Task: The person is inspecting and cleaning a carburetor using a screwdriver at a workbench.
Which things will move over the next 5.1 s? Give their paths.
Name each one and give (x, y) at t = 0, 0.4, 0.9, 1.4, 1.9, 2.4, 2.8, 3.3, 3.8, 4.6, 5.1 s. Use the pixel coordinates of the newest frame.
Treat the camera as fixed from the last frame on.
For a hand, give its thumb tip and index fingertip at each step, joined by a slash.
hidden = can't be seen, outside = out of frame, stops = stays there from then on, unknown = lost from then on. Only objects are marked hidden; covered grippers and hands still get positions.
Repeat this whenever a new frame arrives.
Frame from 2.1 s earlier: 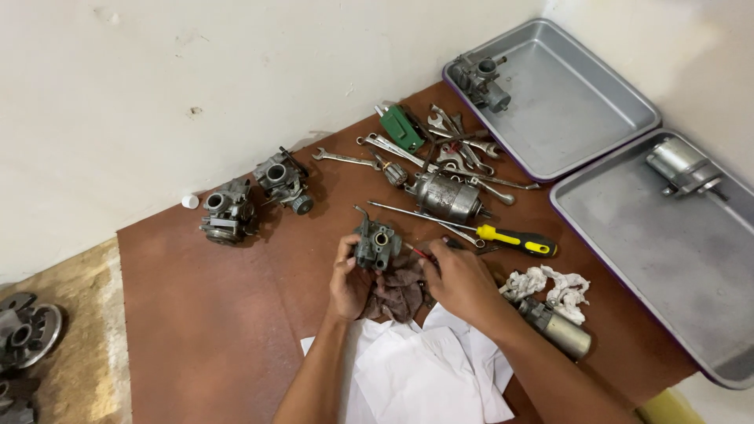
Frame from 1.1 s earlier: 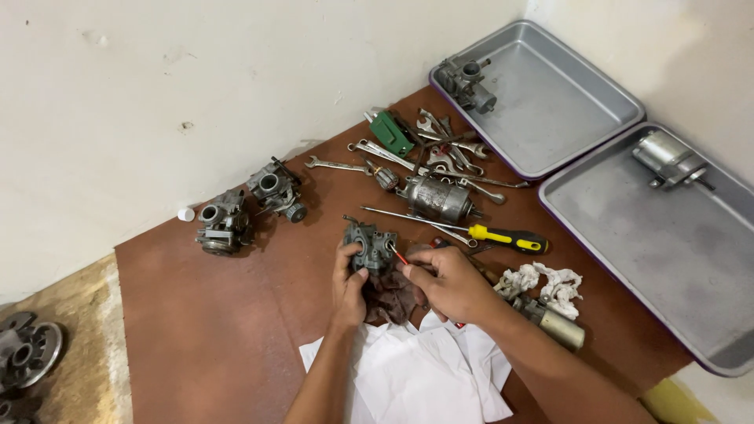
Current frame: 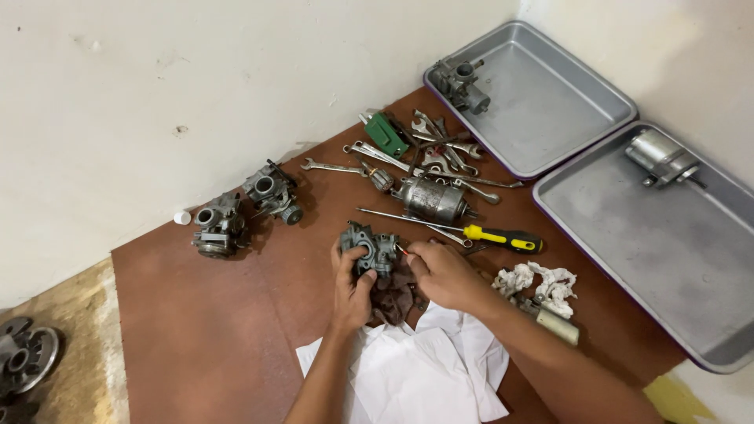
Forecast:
small red-shafted screwdriver: (406, 252) (406, 250) (413, 249) (402, 255) (404, 256) (404, 257) (405, 256) (406, 254) (406, 252) (403, 246) (426, 238)
left hand: (374, 269)/(370, 252) (368, 263)/(369, 253) (380, 262)/(356, 245) (368, 253)/(355, 232) (366, 251)/(360, 235) (366, 249)/(362, 237) (366, 249)/(362, 236) (368, 249)/(364, 241) (368, 248)/(363, 242) (359, 242)/(361, 237) (361, 243)/(362, 234)
right hand: (413, 260)/(410, 269) (413, 259)/(415, 269) (421, 257)/(426, 267) (413, 263)/(417, 272) (417, 261)/(417, 267) (423, 261)/(421, 265) (426, 257)/(418, 257) (428, 258)/(421, 258) (431, 256)/(417, 247) (431, 256)/(422, 247) (427, 256)/(431, 248)

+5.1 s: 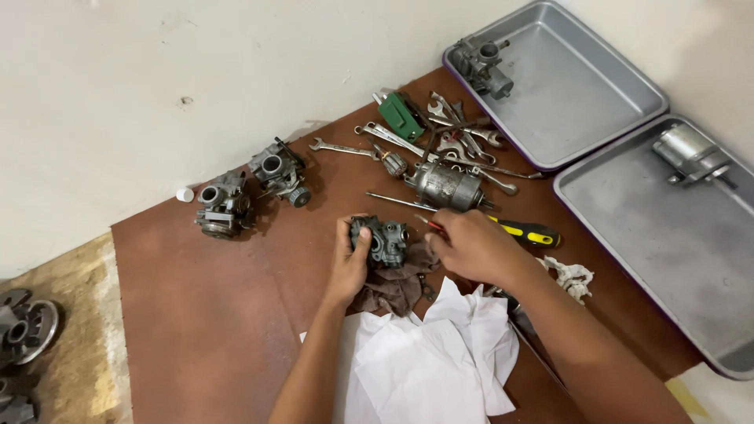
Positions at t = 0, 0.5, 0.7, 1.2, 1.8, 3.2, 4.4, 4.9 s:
grey metal carburetor: (381, 241) (391, 241) (395, 238) (397, 236) (399, 225) (377, 228) (367, 241) (366, 236)
small red-shafted screwdriver: (436, 226) (436, 217) (437, 210) (441, 201) (433, 172) (445, 208) (411, 241) (391, 241)
left hand: (366, 228)/(367, 218) (362, 231)/(375, 212) (356, 237)/(374, 205) (336, 225)/(370, 216) (329, 228)/(371, 216) (324, 223)/(353, 206) (354, 234)/(352, 217) (354, 229)/(346, 217)
right hand: (435, 245)/(440, 236) (419, 237)/(420, 226) (424, 230)/(419, 218) (420, 214)/(415, 200) (413, 192)/(409, 183) (396, 222)/(402, 208) (385, 247)/(375, 239) (393, 236)/(389, 235)

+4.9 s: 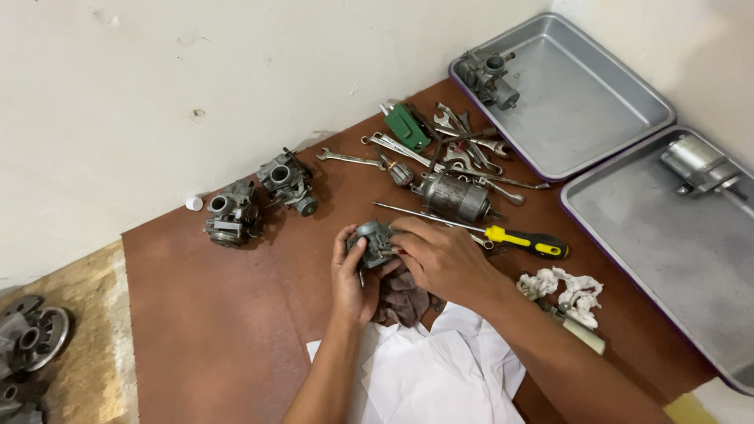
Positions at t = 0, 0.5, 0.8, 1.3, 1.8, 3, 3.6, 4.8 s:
grey metal carburetor: (375, 244) (375, 243) (380, 237) (347, 232) (351, 236) (347, 233) (353, 234) (362, 233)
small red-shafted screwdriver: (401, 250) (398, 250) (397, 251) (395, 252) (378, 262) (364, 246) (377, 254) (376, 250)
left hand: (363, 238)/(355, 225) (363, 237)/(355, 226) (369, 233)/(360, 221) (321, 228)/(334, 226) (330, 231)/(351, 230) (325, 235)/(352, 234) (329, 234)/(358, 231) (337, 227)/(337, 222)
right hand: (402, 245)/(399, 244) (403, 246)/(402, 242) (411, 240)/(410, 237) (403, 265)/(392, 273) (376, 274)/(375, 277) (364, 254)/(367, 268) (377, 266)/(379, 266) (380, 252)/(378, 270)

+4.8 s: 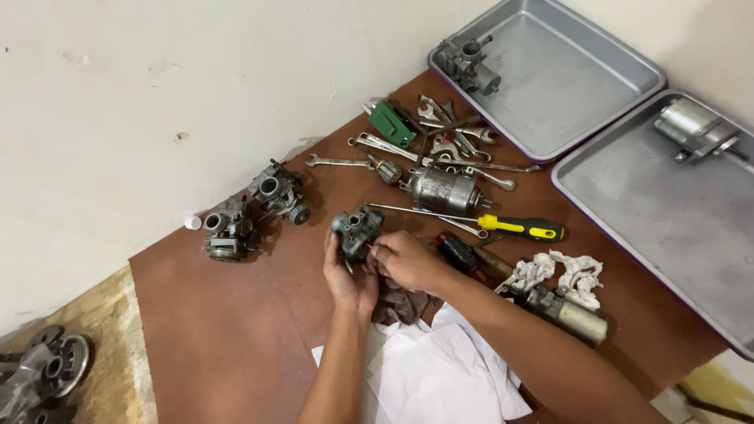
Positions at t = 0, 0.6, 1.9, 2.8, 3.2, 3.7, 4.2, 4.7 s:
grey metal carburetor: (357, 232) (346, 230) (356, 229) (330, 231) (334, 231) (337, 229) (329, 229) (330, 228)
small red-shafted screwdriver: (372, 247) (363, 245) (374, 242) (362, 254) (358, 250) (355, 245) stops
left hand: (331, 229)/(331, 223) (324, 231)/(324, 223) (333, 229)/(334, 224) (312, 235)/(329, 229) stops
right hand: (376, 249)/(377, 267) (365, 245)/(368, 262) (386, 251)/(388, 243) (360, 261)/(373, 270) (358, 263)/(372, 270) (362, 265)/(366, 262) (349, 258)/(360, 268) (349, 257)/(354, 268)

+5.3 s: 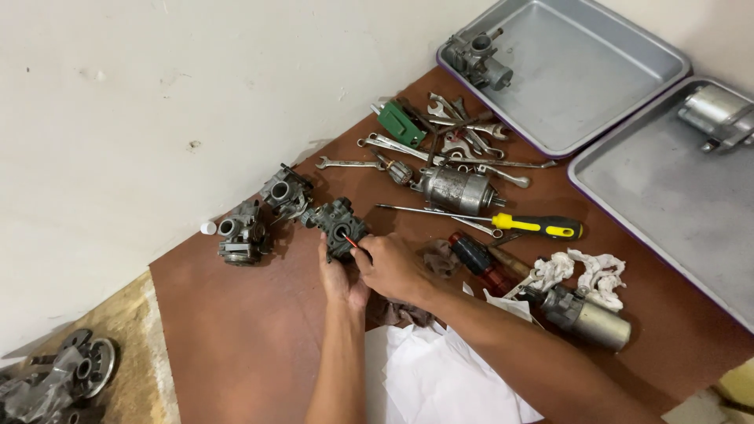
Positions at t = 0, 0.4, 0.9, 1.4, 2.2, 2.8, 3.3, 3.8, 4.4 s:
grey metal carburetor: (337, 227) (341, 226) (350, 229) (355, 234) (353, 234) (353, 231) (355, 231) stops
left hand: (318, 233)/(348, 229) (323, 233)/(343, 227) (331, 230)/(330, 224) (337, 235)/(331, 224) (340, 236)/(334, 225) (338, 234)/(331, 225) (339, 234)/(333, 225) (339, 234)/(333, 224) (344, 237)/(337, 225)
right hand: (353, 254)/(360, 262) (356, 252)/(364, 263) (368, 256)/(370, 257) (368, 257)/(371, 268) (355, 235)/(374, 269) (357, 234)/(379, 269) (360, 236)/(375, 268) (356, 244)/(377, 268) (354, 244)/(381, 274)

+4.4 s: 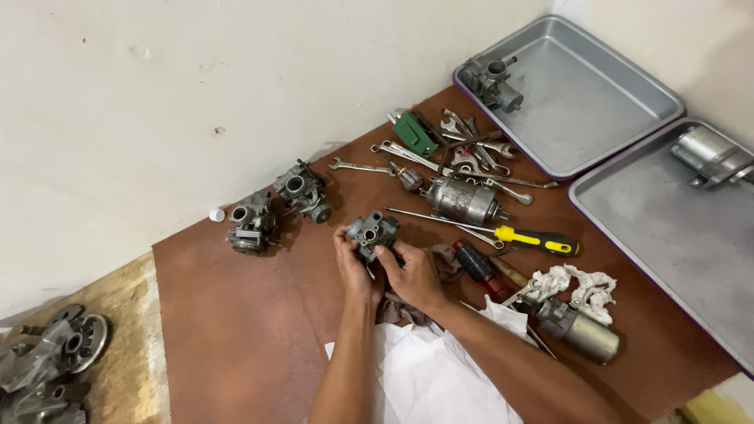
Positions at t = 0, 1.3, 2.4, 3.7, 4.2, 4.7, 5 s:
grey metal carburetor: (372, 234) (373, 235) (372, 238) (326, 231) (379, 254) (418, 201) (389, 231)
small red-shafted screwdriver: hidden (395, 254) hidden (395, 270) (405, 274) (421, 278) (421, 278)
left hand: (357, 238)/(350, 227) (341, 233)/(353, 219) (342, 229)/(354, 224) (302, 231)/(327, 228) (365, 238)/(365, 212) (301, 217)/(346, 189) (314, 217)/(383, 195)
right hand: (373, 244)/(395, 275) (376, 248)/(400, 274) (371, 242)/(396, 273) (399, 273)/(414, 275) (390, 220)/(375, 247) (392, 227)/(439, 174) (377, 259)/(409, 205)

